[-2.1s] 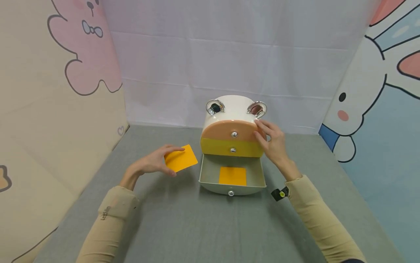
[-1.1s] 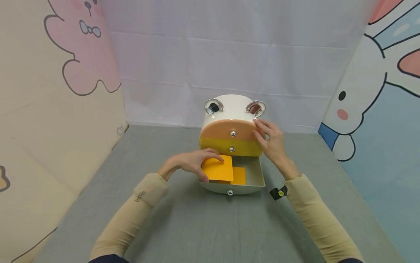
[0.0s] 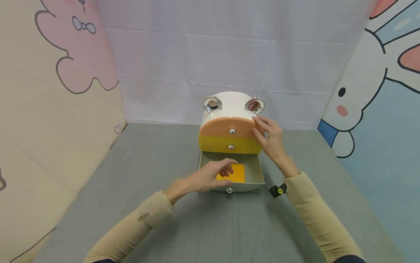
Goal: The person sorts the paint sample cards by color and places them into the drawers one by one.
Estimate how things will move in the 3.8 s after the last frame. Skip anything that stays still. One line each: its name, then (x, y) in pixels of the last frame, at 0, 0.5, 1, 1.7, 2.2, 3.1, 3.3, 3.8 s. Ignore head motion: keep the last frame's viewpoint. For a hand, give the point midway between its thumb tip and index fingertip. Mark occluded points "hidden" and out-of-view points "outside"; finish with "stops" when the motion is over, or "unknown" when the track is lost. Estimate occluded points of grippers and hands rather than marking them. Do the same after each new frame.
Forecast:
gray-green drawer with silver knob: (231, 173) (231, 173) (231, 174) (231, 173) (231, 170) (230, 163) (230, 162) (230, 160)
left hand: (234, 176) (234, 200) (233, 192) (234, 191) (234, 187) (234, 175) (233, 173) (233, 168)

